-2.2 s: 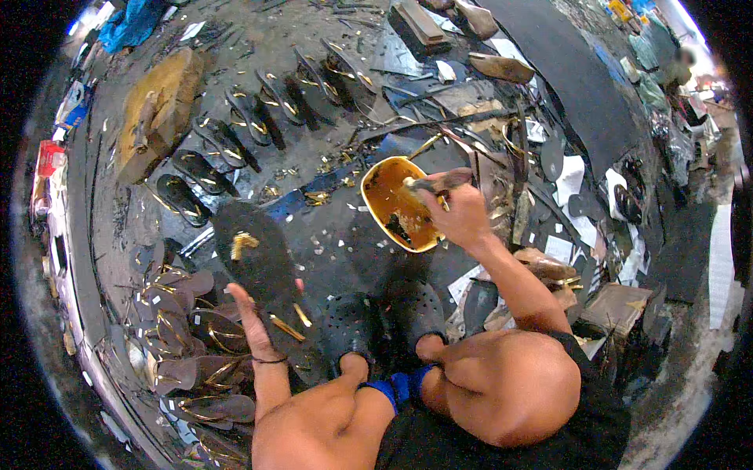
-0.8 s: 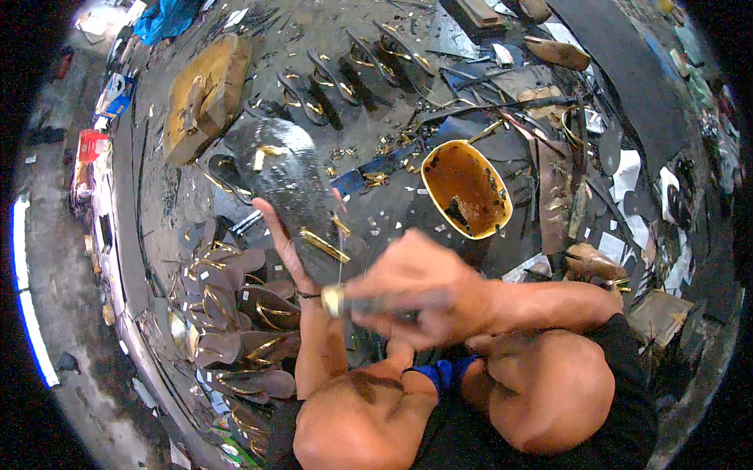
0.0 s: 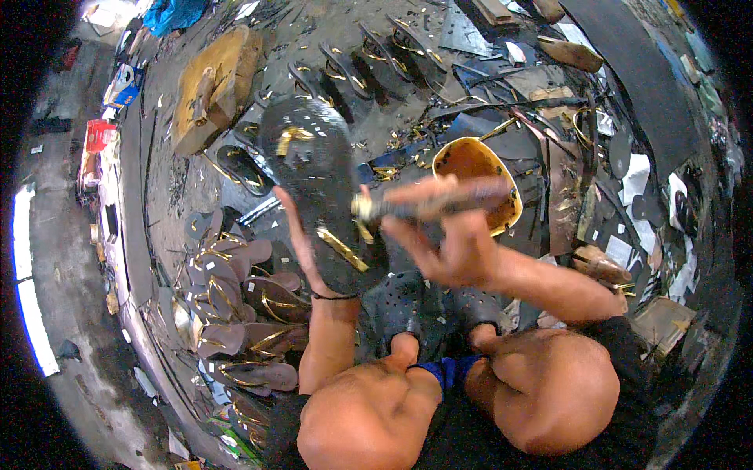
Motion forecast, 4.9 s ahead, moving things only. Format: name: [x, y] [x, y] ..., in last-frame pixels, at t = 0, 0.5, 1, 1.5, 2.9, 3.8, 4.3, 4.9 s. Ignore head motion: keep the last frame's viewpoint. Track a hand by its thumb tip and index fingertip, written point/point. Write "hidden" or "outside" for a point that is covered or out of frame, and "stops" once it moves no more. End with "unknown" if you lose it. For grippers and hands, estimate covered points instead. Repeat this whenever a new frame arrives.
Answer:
wooden-handled glue brush: [429, 200] [420, 251] [509, 181] [517, 214] [415, 121] [523, 219] [374, 194] [396, 286]
dark flip-flop with gold straps: [320, 194] [319, 185] [333, 156] stops
dark flip-flop with gold straps: hidden [347, 319] [347, 319] [338, 317] [365, 260] [353, 299] [356, 220] [311, 200]
left hand: [270, 196]/[315, 167] [294, 185]/[311, 168] [370, 249]/[360, 242] [352, 319]/[331, 310] [325, 234]/[362, 206] [300, 283]/[324, 263] [326, 226]/[361, 209] [293, 210]/[308, 198]
right hand: [389, 235]/[382, 213] [408, 290]/[397, 275] [498, 195]/[503, 182] [508, 220]/[523, 209] [395, 153]/[396, 144] [514, 220]/[522, 207] [367, 240]/[362, 219] [379, 317]/[357, 303]

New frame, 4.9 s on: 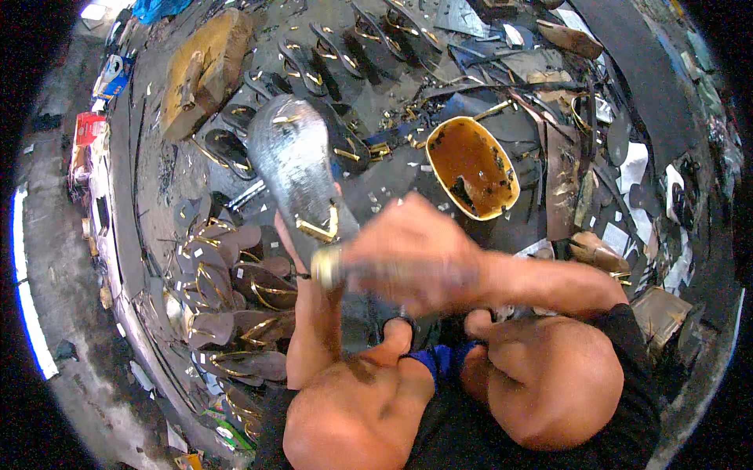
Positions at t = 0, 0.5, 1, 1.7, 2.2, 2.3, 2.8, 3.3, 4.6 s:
wooden-handled glue brush: [388, 270] [384, 318] [368, 231] [435, 228] [488, 176] [498, 161] [517, 181] [512, 237] [417, 94]
dark flip-flop with gold straps: [299, 182] [346, 180] [370, 195] [281, 164] [288, 159] stops
dark flip-flop with gold straps: hidden hidden hidden hidden hidden hidden [227, 258] [388, 220] [352, 241]
left hand: [281, 194]/[295, 180] [333, 189]/[355, 176] [337, 191]/[363, 183] [278, 179]/[284, 172] [307, 245]/[304, 236] [313, 248]/[310, 240] [235, 280]/[234, 278] [411, 237]/[387, 199] [298, 211]/[341, 179]
right hand: [371, 304]/[346, 290] [374, 299]/[337, 292] [365, 241]/[342, 227] [424, 247]/[422, 233] [474, 181]/[473, 167] [482, 172]/[483, 157] [509, 191]/[521, 180] [508, 240]/[510, 228] [391, 137]/[387, 117]

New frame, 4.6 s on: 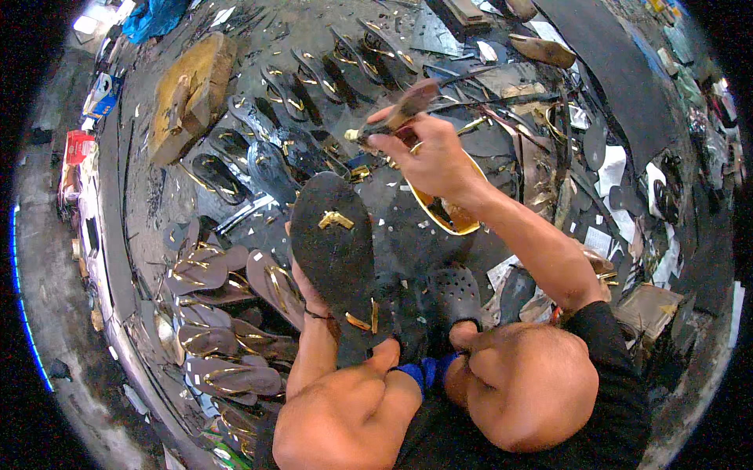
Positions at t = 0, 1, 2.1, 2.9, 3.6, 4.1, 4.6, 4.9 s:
wooden-handled glue brush: [392, 117] [429, 198] [361, 283] [471, 203] [485, 241] [350, 167] [376, 121] [361, 197]
dark flip-flop with gold straps: [337, 258] [323, 231] [336, 205] [324, 127] stops
dark flip-flop with gold straps: [315, 281] [315, 281] [315, 281] [315, 281] [309, 269] [350, 259] [340, 257] [325, 255]
left hand: [283, 231]/[324, 200] [289, 246]/[322, 234] [298, 222]/[325, 206] [318, 165]/[321, 160] [319, 249]/[299, 242] [303, 233]/[335, 212] [302, 239]/[335, 215] [281, 238]/[305, 217]
right hand: [368, 159]/[364, 140] [405, 236]/[395, 217] [355, 267]/[327, 259] [447, 220]/[448, 207] [490, 261]/[491, 246] [349, 205]/[339, 185] [356, 162]/[356, 145] [361, 217]/[356, 200]

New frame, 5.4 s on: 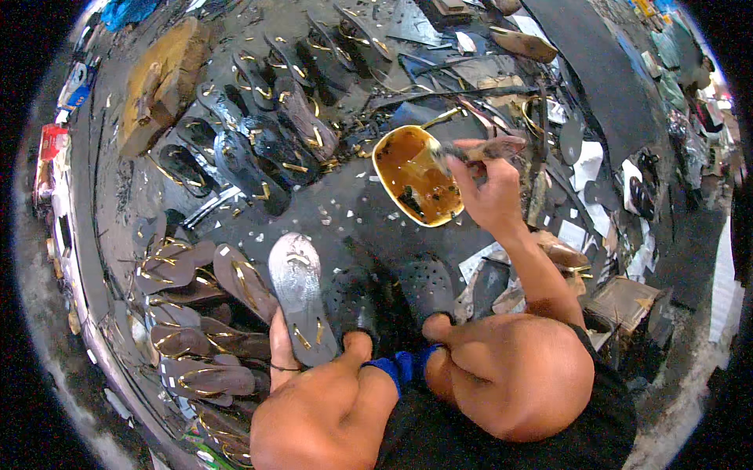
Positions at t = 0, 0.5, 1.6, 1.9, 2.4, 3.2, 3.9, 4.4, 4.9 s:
wooden-handled glue brush: [476, 150] [410, 158] [306, 207] [337, 300] [441, 202] [475, 197] [332, 194] [353, 234] [365, 113]
dark flip-flop with gold straps: [302, 298] [286, 208] [319, 200] [279, 192] [323, 83] [333, 84] stops
dark flip-flop with gold straps: [245, 282] [245, 282] [245, 282] [245, 282] [245, 282] [321, 257] [324, 248] [304, 238] [311, 249]
left hand: [248, 269]/[268, 252] [257, 214]/[288, 199] [279, 195]/[312, 183] [253, 181]/[281, 164] [319, 104]/[314, 102] [337, 269]/[328, 254] [289, 211]/[314, 192] [262, 224]/[307, 197] [262, 227]/[292, 204]
right hand: [446, 175]/[451, 161] [398, 173]/[384, 161] [325, 258]/[297, 244] [342, 300]/[311, 282] [423, 217]/[422, 204] [464, 218]/[478, 207] [332, 222]/[315, 208] [339, 235]/[323, 217] [343, 145]/[335, 127]

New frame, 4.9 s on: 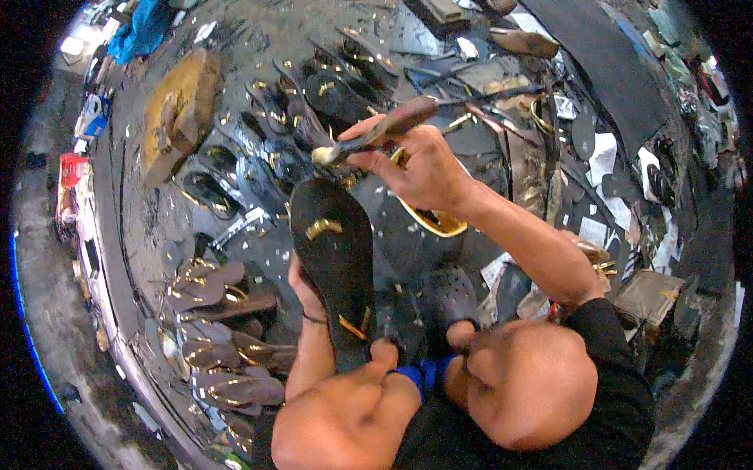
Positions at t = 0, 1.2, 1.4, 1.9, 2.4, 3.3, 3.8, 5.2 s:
wooden-handled glue brush: [374, 134] [339, 210] [352, 288] [347, 304] [337, 247] [400, 256] [474, 168] [341, 199]
dark flip-flop with gold straps: [335, 264] [309, 226] [285, 228] [276, 209] [334, 213] [261, 251] [254, 221] [254, 221]
dark flip-flop with gold straps: [205, 286] [205, 286] [205, 286] [205, 286] [205, 286] [205, 286] [205, 286] [339, 259]
left hand: [288, 246]/[315, 223] [286, 229]/[314, 212] [272, 237]/[297, 219] [267, 224]/[286, 205] [297, 221]/[319, 206] [255, 264]/[262, 249] [214, 255]/[212, 256] [300, 231]/[324, 212]
right hand: [357, 166]/[347, 149] [328, 242]/[320, 225] [346, 296]/[318, 276] [350, 302]/[319, 293] [351, 281]/[311, 261] [391, 288]/[385, 277] [460, 186]/[467, 174] [332, 232]/[318, 218]

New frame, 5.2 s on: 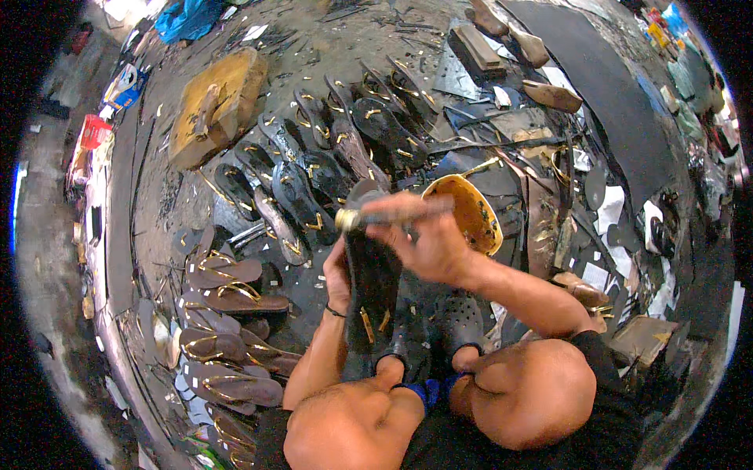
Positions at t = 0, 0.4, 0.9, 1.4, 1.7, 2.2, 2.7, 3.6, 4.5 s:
wooden-handled glue brush: [394, 213] [415, 208] [425, 161] [482, 202] [507, 248] [388, 200] [392, 326] [446, 219] [440, 268]
dark flip-flop with gold straps: [372, 270] [365, 268] [364, 274] [344, 318] [349, 315] [358, 234] [311, 220] [346, 218] [254, 164]
left hand: [338, 239]/[363, 225] [325, 247]/[353, 234] [324, 254]/[351, 237] [307, 289]/[327, 276] [313, 311]/[332, 300] [331, 235]/[359, 224] [287, 226]/[315, 208] [319, 220]/[343, 203] [246, 181]/[252, 170]
right hand: [381, 240]/[371, 225] [399, 235]/[392, 219] [403, 187]/[401, 172] [462, 212]/[465, 200] [503, 250]/[512, 243] [375, 250]/[366, 229] [388, 316]/[371, 301] [405, 265]/[396, 252] [426, 287]/[424, 276]

